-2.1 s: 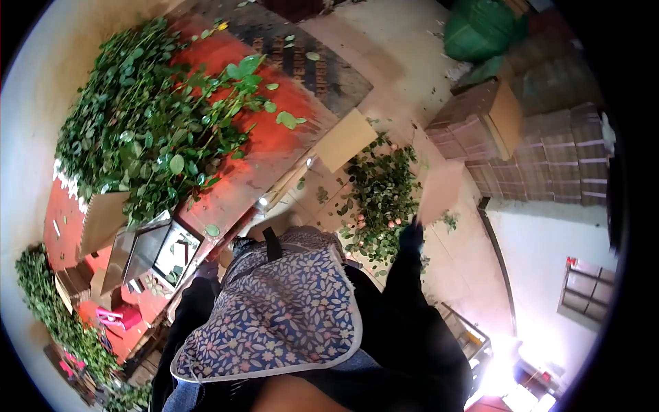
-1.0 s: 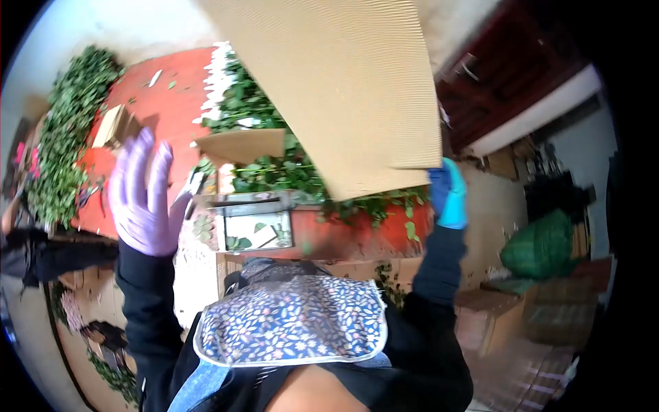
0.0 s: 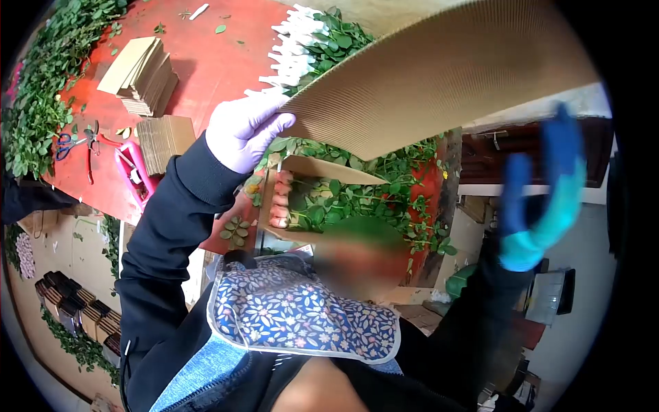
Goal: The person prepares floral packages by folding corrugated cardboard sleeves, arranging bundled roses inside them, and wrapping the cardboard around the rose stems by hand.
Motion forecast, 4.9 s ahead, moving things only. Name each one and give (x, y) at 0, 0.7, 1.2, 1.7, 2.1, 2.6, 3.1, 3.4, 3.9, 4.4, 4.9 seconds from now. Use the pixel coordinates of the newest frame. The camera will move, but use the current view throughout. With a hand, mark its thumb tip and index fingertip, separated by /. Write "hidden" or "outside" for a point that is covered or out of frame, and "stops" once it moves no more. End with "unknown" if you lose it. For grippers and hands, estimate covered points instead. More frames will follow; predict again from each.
large corrugated cardboard sheet: (432, 88) (318, 180) (317, 181) (320, 192) (318, 194) (315, 194) (314, 190) (314, 189) (316, 189) stops
small cardboard divider: (180, 142) (180, 142) (180, 142) (180, 142) (180, 142) (180, 142) (180, 142) (173, 146) (230, 188) (297, 209) (293, 205)
left hand: (284, 122)/(291, 113) (272, 226)/(266, 227) (273, 232)/(261, 231) (275, 227)/(264, 230) (279, 231)/(266, 232) (275, 228)/(262, 230) (231, 164)/(207, 152) (164, 147)/(143, 129) (225, 194)/(226, 178) (290, 214)/(286, 205) (288, 214)/(275, 210)
right hand: (540, 167)/(553, 138) (324, 228)/(317, 206) (302, 234)/(296, 197) (305, 228)/(298, 195) (304, 229)/(293, 194) (304, 233)/(293, 199) (301, 233)/(291, 198) (301, 232)/(292, 198) (301, 232)/(291, 198) (315, 226)/(309, 208) (300, 226)/(294, 199)

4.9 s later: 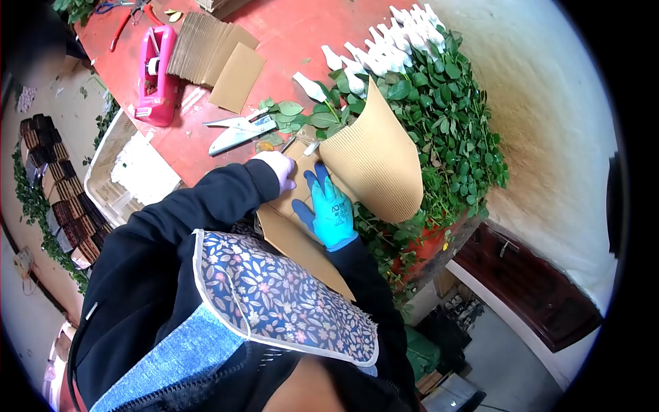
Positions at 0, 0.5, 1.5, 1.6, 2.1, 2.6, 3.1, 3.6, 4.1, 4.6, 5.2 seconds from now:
large corrugated cardboard sheet: (340, 180) (339, 184) (319, 167) (316, 160) (321, 179) (321, 177) (328, 174) (317, 192) (317, 194) (324, 198) (318, 200)
small cardboard divider: (304, 180) (301, 182) (289, 169) (288, 170) (288, 194) (287, 195) (288, 188) (287, 191) (284, 197) stops
long-stemmed rose: hidden hidden hidden hidden hidden (431, 149) (525, 160) (356, 121) stops
long-stemmed rose: hidden hidden hidden hidden hidden hidden (496, 204) (410, 170) (419, 158) stops
white mesh bud sleeve: hidden hidden hidden hidden hidden (412, 83) (534, 105) (325, 82) stops
left hand: (294, 186)/(284, 175) (294, 188)/(282, 174) (286, 174)/(291, 165) (285, 174)/(289, 166) (288, 195)/(293, 187) (287, 191)/(287, 184) (286, 190)/(289, 179) (289, 189)/(291, 181) (286, 189)/(291, 179) (286, 192)/(293, 181) (284, 188)/(291, 175)
right hand: (300, 205)/(310, 175) (302, 200)/(313, 171) (428, 219)/(423, 209) (433, 190)/(438, 178) (377, 176)/(382, 155) (437, 187)/(441, 165) (486, 226)/(509, 209) (419, 183)/(426, 162) (422, 136)/(421, 125) (463, 146)/(469, 139) (406, 170)/(413, 163)

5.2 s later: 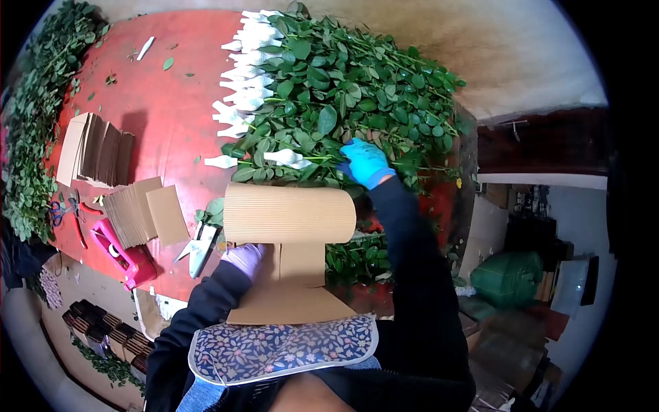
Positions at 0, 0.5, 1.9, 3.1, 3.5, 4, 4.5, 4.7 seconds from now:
large corrugated cardboard sheet: (290, 249) (290, 249) (290, 247) (291, 243) (289, 236) (285, 246) stops
small cardboard divider: (268, 266) (268, 265) (268, 264) (266, 261) (263, 253) (252, 247) stops
bunch of three roses: hidden hidden (482, 33) (385, 141) (348, 283) (329, 260) (312, 262) (311, 262)
white mesh bud sleeve: hidden hidden hidden (371, 115) (317, 311) (277, 243) (263, 255) (266, 248)
white mesh bud sleeve: hidden hidden hidden (331, 64) (293, 342) (272, 263) (264, 269) (261, 271)
white mesh bud sleeve: hidden hidden hidden (328, 120) (245, 266) (255, 279) (263, 278) (263, 278)
left hand: (259, 261)/(256, 247) (259, 262)/(258, 252) (261, 260)/(258, 251) (261, 258)/(257, 249) (260, 248)/(260, 247) (255, 279)/(262, 269) (251, 282)/(255, 268) (256, 280)/(261, 264)
right hand: (342, 166)/(345, 154) (350, 167)/(349, 153) (459, 70)/(451, 47) (417, 169)/(410, 149) (374, 290)/(356, 273) (350, 265)/(346, 254) (321, 269)/(321, 260) (321, 267)/(316, 254)

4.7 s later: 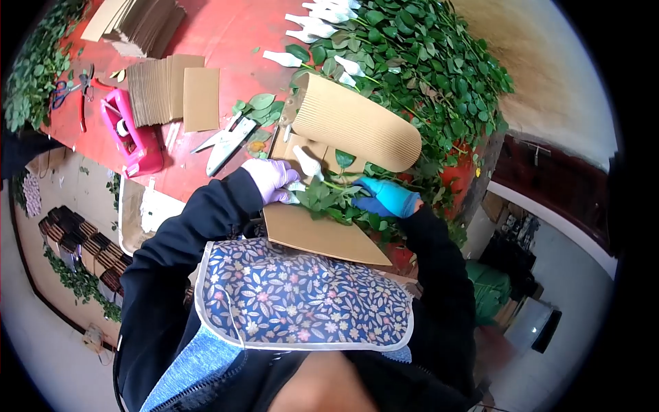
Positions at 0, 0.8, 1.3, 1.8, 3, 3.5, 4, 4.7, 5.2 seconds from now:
bunch of three roses: (340, 196) (338, 198) (338, 198) (350, 205) (339, 196) stops
long-stemmed rose: hidden hidden (401, 112) (401, 112) (478, 173) (342, 174) (355, 175) stops
long-stemmed rose: (327, 75) (327, 75) (327, 75) (327, 75) (327, 75) (327, 75) (327, 75) (327, 75) (337, 86)
white mesh bud sleeve: (347, 79) (347, 79) (347, 79) (347, 79) (452, 129) (289, 151) (305, 157) stops
white mesh bud sleeve: (295, 186) (325, 185) stops
left hand: (286, 196)/(297, 178) (294, 182)/(310, 174) (291, 191)/(302, 172) (293, 194)/(307, 178) (289, 188)/(300, 170) (281, 186)/(296, 170) (290, 190)/(303, 175) stops
right hand: (357, 201)/(353, 187) (354, 192)/(348, 200) (373, 189)/(372, 183) (444, 168)/(441, 157) (494, 193)/(487, 182) (374, 192)/(370, 174) (435, 173)/(433, 166) (380, 108)/(379, 101) (375, 110)/(374, 101)

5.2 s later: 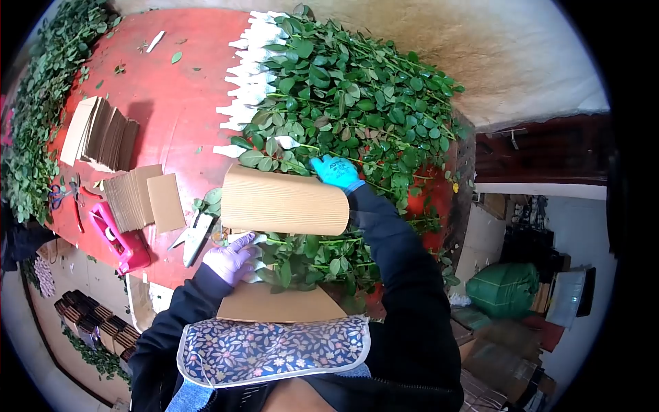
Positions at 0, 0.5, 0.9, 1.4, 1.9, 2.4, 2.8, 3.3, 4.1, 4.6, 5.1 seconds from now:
long-stemmed rose: (278, 162) (383, 115) (309, 222) (298, 224) (297, 229) (296, 232) (294, 229) (289, 232) (287, 228) stops
white mesh bud sleeve: (230, 151) (352, 39) (253, 221) (261, 215) (259, 216) (247, 221) (218, 225) (203, 232) hidden hidden hidden
white mesh bud sleeve: hidden hidden hidden hidden hidden (251, 245) (251, 245) (251, 245) (251, 245) (251, 245) (190, 261)
left hand: (248, 269)/(255, 253) (249, 255)/(255, 242) (253, 254)/(258, 238) (256, 252)/(260, 235) (257, 221)/(258, 217) (234, 223)/(230, 220) (208, 218)/(208, 219) (238, 239)/(238, 239) (241, 232)/(243, 235) (209, 228)/(208, 230) (176, 272)/(174, 260)
right hand: (317, 173)/(316, 164) (392, 160)/(389, 149) (357, 226)/(346, 214) (281, 225)/(283, 217) (287, 228)/(285, 216) (285, 228)/(284, 219) (283, 229)/(284, 219) (289, 243)/(289, 238) (281, 249)/(285, 245) stops

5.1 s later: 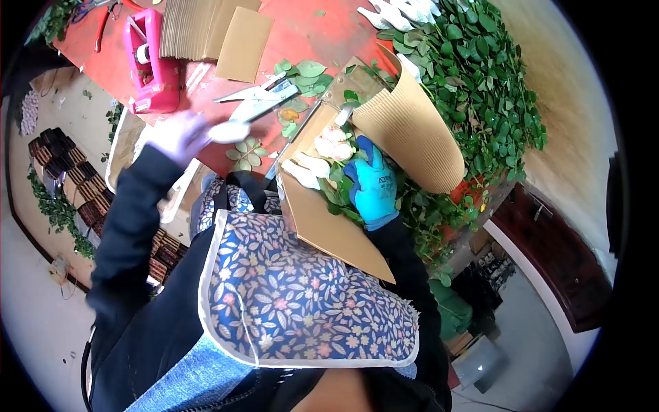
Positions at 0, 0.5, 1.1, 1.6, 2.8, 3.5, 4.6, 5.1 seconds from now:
white mesh bud sleeve: (313, 165) (318, 166) (260, 117) hidden hidden hidden hidden hidden
left hand: (203, 139)/(208, 123) (298, 164)/(302, 146) (273, 147)/(270, 142) (283, 157)/(279, 152) (292, 184)/(305, 190) (291, 159)/(299, 161) (298, 171)/(306, 157) (292, 176)/(304, 159)
right hand: (349, 170)/(357, 170) (357, 191)/(356, 174) (334, 187)/(342, 185) (329, 196)/(331, 193) (342, 194)/(346, 193) (334, 185)/(339, 182) (334, 187)/(349, 186) (333, 186)/(346, 179)

